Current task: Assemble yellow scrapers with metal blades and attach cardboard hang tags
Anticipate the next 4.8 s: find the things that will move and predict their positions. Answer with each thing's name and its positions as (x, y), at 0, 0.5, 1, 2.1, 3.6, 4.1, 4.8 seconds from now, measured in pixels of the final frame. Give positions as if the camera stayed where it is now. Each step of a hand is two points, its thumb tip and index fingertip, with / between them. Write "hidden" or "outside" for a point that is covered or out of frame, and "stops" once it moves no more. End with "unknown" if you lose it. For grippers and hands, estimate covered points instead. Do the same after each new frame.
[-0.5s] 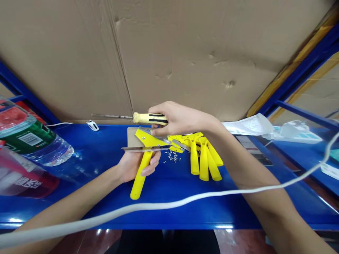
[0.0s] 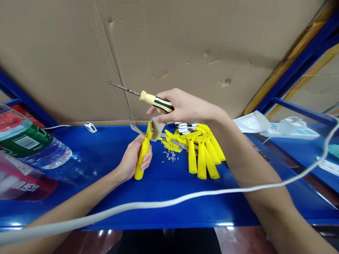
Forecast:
yellow and black screwdriver: (146, 97) (141, 113) (145, 110) (199, 100) (210, 128) (198, 130) (170, 177)
assembled yellow scraper: (144, 150) (141, 157) (144, 156) (108, 148) stops
black and white cardboard hang tag: (150, 130) (142, 135) (150, 129) (120, 132) stops
yellow T-shaped scraper handle: hidden hidden hidden hidden (172, 157) (154, 147) (140, 131)
left hand: (149, 136)/(148, 145) (151, 144)/(155, 155) (146, 140)/(157, 141) (120, 130)/(113, 127) (168, 156)/(171, 150) (157, 145)/(161, 139) (141, 129)/(142, 126)
right hand: (158, 122)/(155, 116) (155, 140)/(157, 125) (156, 126)/(162, 118) (191, 103)/(200, 109) (187, 135)/(206, 135) (188, 128)/(189, 138) (168, 179)/(166, 178)

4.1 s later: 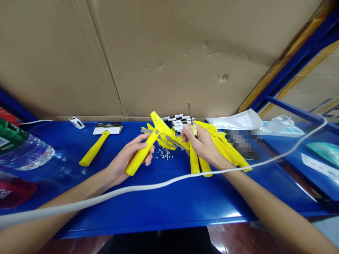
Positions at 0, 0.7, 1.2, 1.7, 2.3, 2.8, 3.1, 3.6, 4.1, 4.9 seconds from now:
yellow and black screwdriver: (193, 128) (164, 176) (167, 185) stops
yellow T-shaped scraper handle: (147, 145) (132, 128) (135, 147) (139, 159) (136, 160) (135, 162) (135, 163) (133, 162) (130, 166) (130, 168)
metal scraper blade: hidden hidden hidden hidden (150, 132) (149, 132) (147, 133) (136, 132) (135, 136) (139, 139)
left hand: (150, 143)/(154, 137) (133, 126)/(133, 122) (143, 134)/(140, 140) (152, 145)/(145, 151) (148, 145)/(149, 143) (147, 146)/(149, 143) (147, 142)/(148, 143) (144, 139)/(146, 138) (143, 137)/(146, 141) (144, 139)/(145, 145)
right hand: (183, 126)/(184, 136) (161, 179)/(160, 177) (164, 167)/(166, 166) (171, 156)/(169, 155) (172, 145)/(170, 141) (157, 135)/(158, 132) (152, 131)/(155, 132) (142, 137)/(150, 138) (143, 141)/(154, 141) (156, 131)/(151, 131)

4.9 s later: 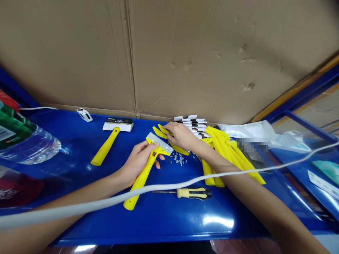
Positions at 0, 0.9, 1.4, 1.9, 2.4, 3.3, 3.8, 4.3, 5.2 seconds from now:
yellow T-shaped scraper handle: (145, 171) (145, 171) (146, 176) (150, 176) (151, 176) (150, 178) (152, 179) (150, 173) (148, 171)
metal scraper blade: (160, 143) (161, 145) (164, 149) (159, 142) (162, 143) (168, 143) (171, 145) (174, 147) (172, 144)
yellow blade clamp plate: hidden (173, 123) (168, 146) (168, 148) (167, 149) (167, 151) (169, 151) (170, 150) (166, 147)
left hand: (161, 142)/(160, 148) (163, 143)/(163, 147) (170, 150)/(168, 153) (168, 152)/(170, 150) (170, 151)/(171, 151) (170, 153)/(172, 152) (171, 154)/(173, 153) (169, 151)/(166, 165) (166, 148)/(165, 161)
right hand: (168, 132)/(162, 131) (172, 124)/(176, 113) (168, 153)/(176, 153) (168, 155)/(172, 149) (169, 152)/(170, 151) (169, 151)/(168, 147) (170, 153)/(169, 150) (173, 146)/(172, 148) (184, 157)/(185, 158)

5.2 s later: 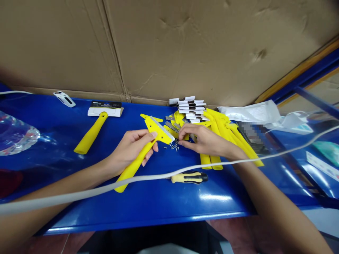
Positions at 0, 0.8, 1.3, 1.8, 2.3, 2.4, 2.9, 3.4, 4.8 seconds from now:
yellow T-shaped scraper handle: (139, 158) (139, 159) (139, 158) (140, 163) (140, 162) (140, 161) (140, 162) (139, 162) (137, 171)
metal scraper blade: (163, 128) (163, 128) (164, 129) (163, 129) (166, 133) (166, 132) (165, 132) (166, 133) (176, 154)
yellow blade clamp plate: (158, 131) (159, 131) (159, 132) (159, 135) (161, 135) (161, 135) (160, 134) (160, 135) (167, 150)
small silver screw: hidden hidden hidden (166, 144) (165, 144) (165, 143) (164, 142) (164, 143) (170, 159)
left hand: (158, 132)/(157, 147) (159, 134)/(156, 147) (161, 134)/(157, 149) (165, 140)/(159, 154) (162, 139)/(159, 153) (161, 138)/(158, 152) (160, 137)/(158, 152) (161, 137)/(159, 153) (169, 150)/(161, 167)
right hand: (179, 142)/(180, 143) (180, 143)/(179, 143) (178, 140)/(179, 142) (166, 145)/(168, 147) (173, 133)/(174, 133) (176, 135)/(176, 136) (177, 143)/(176, 142) (177, 140)/(175, 142) (170, 145)/(161, 145)

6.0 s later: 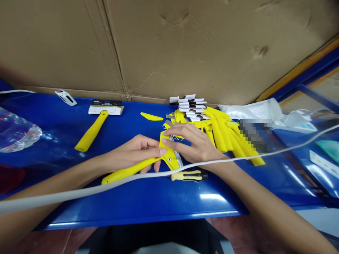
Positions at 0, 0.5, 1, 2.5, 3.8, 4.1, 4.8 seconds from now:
yellow T-shaped scraper handle: (139, 166) (148, 156) (150, 158) (149, 146) (152, 149) (147, 150) (135, 151)
metal scraper blade: (178, 156) (181, 147) (181, 147) (172, 137) (178, 138) (178, 138) (166, 119)
yellow blade clamp plate: (168, 152) (173, 145) (173, 145) (166, 138) (171, 140) (168, 135) (162, 123)
left hand: (169, 151)/(162, 164) (165, 154)/(174, 144) (162, 154)/(173, 148) (156, 149)/(165, 144) (154, 153)/(173, 146) unknown
right hand: (172, 145)/(162, 146) (178, 135)/(168, 136) (177, 136)/(165, 137) (172, 162)/(164, 120) (175, 171)/(168, 120) (173, 166)/(167, 120) (176, 135)/(174, 125)

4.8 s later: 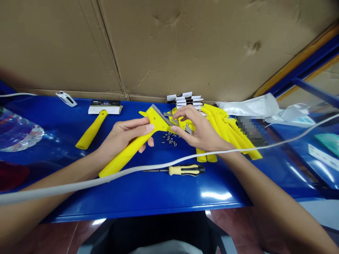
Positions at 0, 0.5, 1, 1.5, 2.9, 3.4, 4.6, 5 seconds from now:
yellow T-shaped scraper handle: (133, 147) (130, 145) (131, 147) (133, 150) (135, 153) (134, 152) (131, 141) (137, 151)
metal scraper blade: (162, 116) (158, 114) (161, 117) (159, 118) (163, 123) (162, 123) (155, 114) (159, 119)
yellow blade clamp plate: (158, 120) (155, 119) (158, 122) (157, 124) (160, 129) (159, 128) (152, 118) (161, 129)
left hand: (156, 128)/(156, 125) (150, 125)/(151, 119) (153, 126)/(155, 119) (155, 129)/(154, 123) (155, 132)/(155, 130) (154, 130)/(155, 130) (146, 121)/(143, 117) (158, 131)/(155, 127)
right hand: (172, 131)/(171, 121) (169, 145)/(168, 143) (175, 126)/(171, 126) (170, 131)/(168, 131) (165, 142)/(172, 132) (164, 136)/(170, 130) (166, 138)/(164, 141) (171, 129)/(168, 129)

